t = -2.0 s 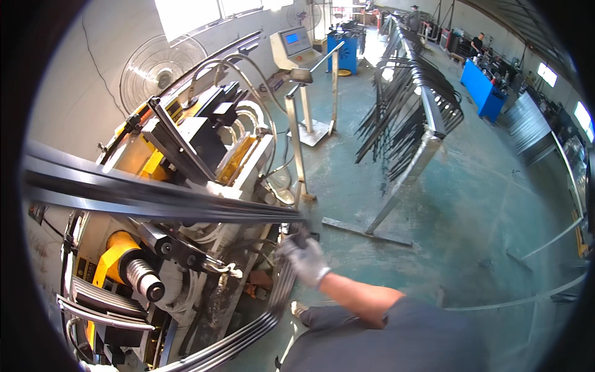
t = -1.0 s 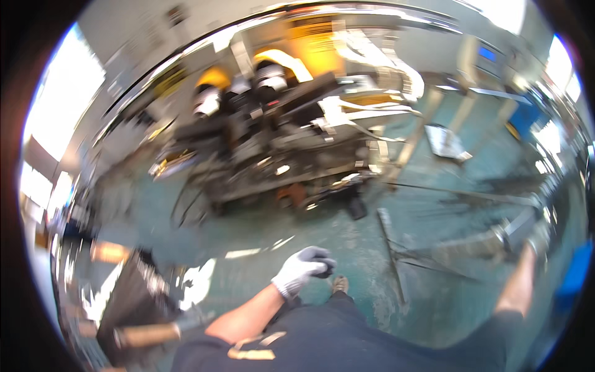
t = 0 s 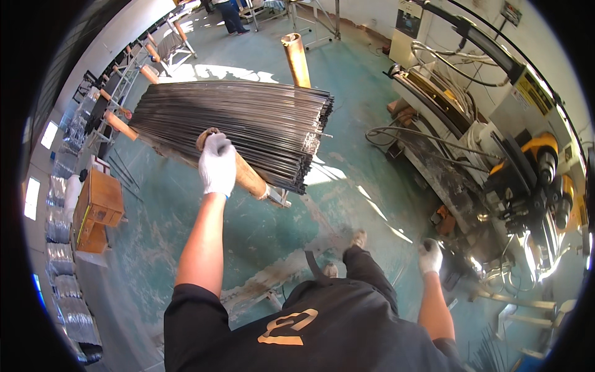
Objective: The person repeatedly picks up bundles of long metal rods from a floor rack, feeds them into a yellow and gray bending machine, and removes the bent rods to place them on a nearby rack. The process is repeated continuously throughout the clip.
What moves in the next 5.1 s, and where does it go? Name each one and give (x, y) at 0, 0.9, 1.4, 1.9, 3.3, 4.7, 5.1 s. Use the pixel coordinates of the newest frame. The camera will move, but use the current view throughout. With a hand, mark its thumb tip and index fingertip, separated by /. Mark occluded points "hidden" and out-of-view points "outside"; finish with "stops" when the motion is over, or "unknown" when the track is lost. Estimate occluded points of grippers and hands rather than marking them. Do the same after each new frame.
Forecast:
bundle of dark metal rods: hidden hidden (241, 97) (232, 99) (359, 130) (520, 173) (521, 184)
left hand: (230, 145)/(225, 139) (219, 134)/(216, 130) (219, 131)/(218, 129) (239, 131)/(238, 123) (334, 66)/(329, 68) (476, 96)/(478, 104) (451, 76)/(455, 80)
right hand: (421, 246)/(426, 241) (300, 114)/(309, 103) (307, 121)/(311, 121) (297, 121)/(309, 123) (485, 269)/(494, 263) (538, 209)/(537, 210) (531, 208)/(531, 209)

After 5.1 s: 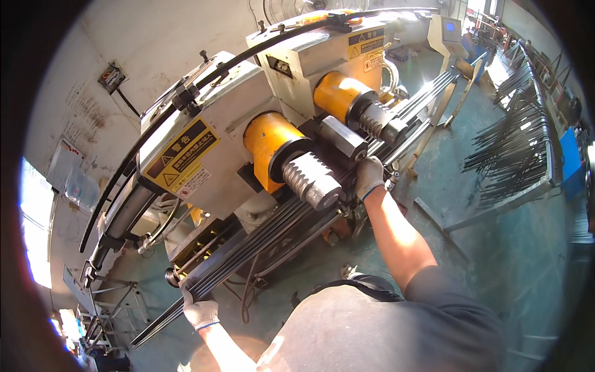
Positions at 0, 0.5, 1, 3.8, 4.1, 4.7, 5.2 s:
bundle of dark metal rods: (321, 193) (327, 193) (312, 208) (328, 195) (342, 176) (344, 168) (354, 162)
left hand: (181, 285)/(185, 277) (200, 273)/(207, 263) (215, 269)/(220, 260) (243, 289)/(249, 281) (214, 291)/(219, 284) (159, 299)/(164, 281) (99, 184)/(101, 170)
right hand: (352, 165)/(353, 163) (374, 168)/(372, 165) (382, 191)/(377, 198) (376, 245)/(380, 250) (385, 195)/(382, 192) (367, 141)/(357, 141) (358, 134)/(356, 131)

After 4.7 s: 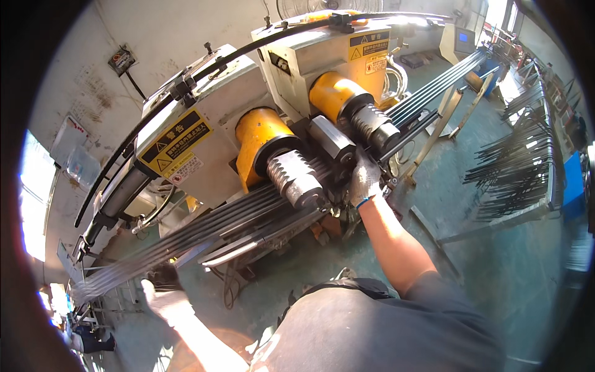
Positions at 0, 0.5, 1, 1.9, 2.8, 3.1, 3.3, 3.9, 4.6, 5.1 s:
bundle of dark metal rods: (330, 169) (337, 164) (335, 172) (341, 169) (326, 175) (339, 174) (339, 175) (343, 176) (384, 182) (529, 248)
left hand: (143, 279)/(150, 262) (95, 165)/(98, 153) (196, 64)/(204, 50) (215, 48)/(215, 38) (166, 61)/(173, 51) (196, 79)/(199, 61) (194, 76)/(195, 60) (192, 72)/(193, 63) (195, 126)/(172, 89) (337, 306)/(337, 289)
right hand: (358, 144)/(348, 143) (349, 136)/(348, 133) (344, 138)/(344, 132) (348, 138)/(348, 131) (330, 145)/(327, 141) (346, 149)/(342, 147) (344, 149)/(340, 148) (344, 148)/(338, 149) (371, 166)/(371, 159) (527, 226)/(525, 229)

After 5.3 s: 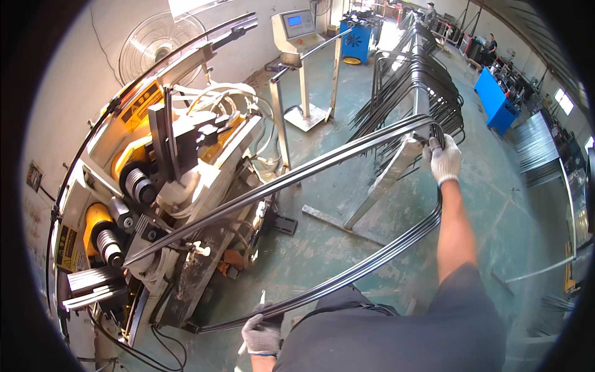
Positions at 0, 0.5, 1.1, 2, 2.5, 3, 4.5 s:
bundle of dark metal rods: (439, 172) (424, 113) hidden hidden hidden hidden hidden
left hand: (257, 317)/(261, 306) (300, 279)/(291, 269) outside outside outside outside outside
right hand: (432, 136)/(435, 139) (417, 97)/(422, 97) (317, 283)/(314, 276) outside outside outside (237, 371)/outside

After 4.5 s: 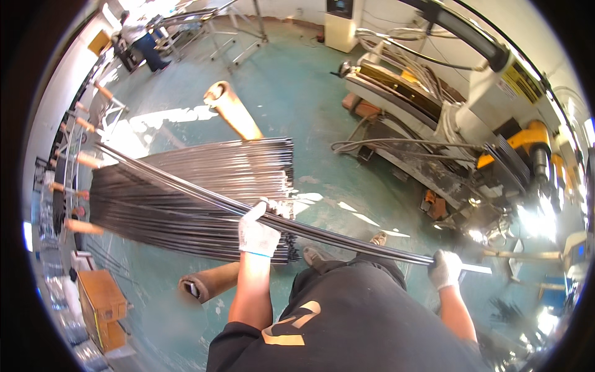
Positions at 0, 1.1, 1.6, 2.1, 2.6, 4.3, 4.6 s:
bundle of dark metal rods: (274, 221) (514, 175) (514, 172) (521, 180) (500, 177) (494, 184) (476, 217)
left hand: (262, 203)/(264, 203) (416, 66)/(414, 69) (446, 90)/(449, 92) (437, 85)/(440, 88) (442, 89)/(445, 91) (321, 38)/(332, 40) (395, 105)/(391, 103)
right hand: (434, 262)/(437, 261) (535, 212)/(533, 208) (528, 193)/(528, 191) (534, 194)/(530, 192) (526, 221)/(521, 218) (464, 224)/(459, 230) (466, 234)/(463, 239)

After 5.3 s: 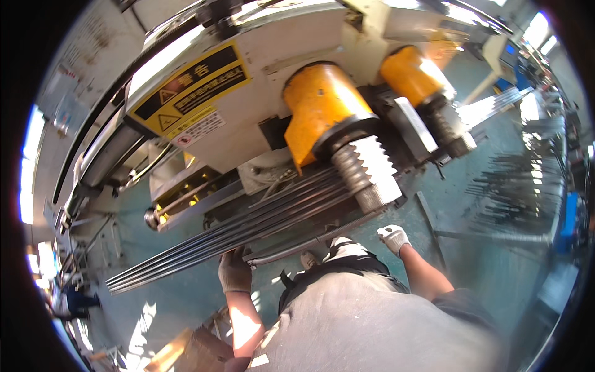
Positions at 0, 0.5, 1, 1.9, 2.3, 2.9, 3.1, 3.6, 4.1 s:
bundle of dark metal rods: (363, 179) (377, 148) (368, 144) (340, 146) (345, 147) (353, 147) (352, 148) (349, 150) (351, 157)
left hand: (241, 255)/(243, 248) (206, 262)/(204, 251) (142, 266)/(147, 249) outside outside outside outside unknown
right hand: (378, 232)/(380, 235) (432, 171)/(426, 166) (422, 156)/(410, 150) (402, 126)/(399, 117) (405, 127)/(401, 119) (396, 127)/(400, 115) (405, 127)/(402, 117) (398, 126)/(397, 116) (394, 140)/(392, 139)

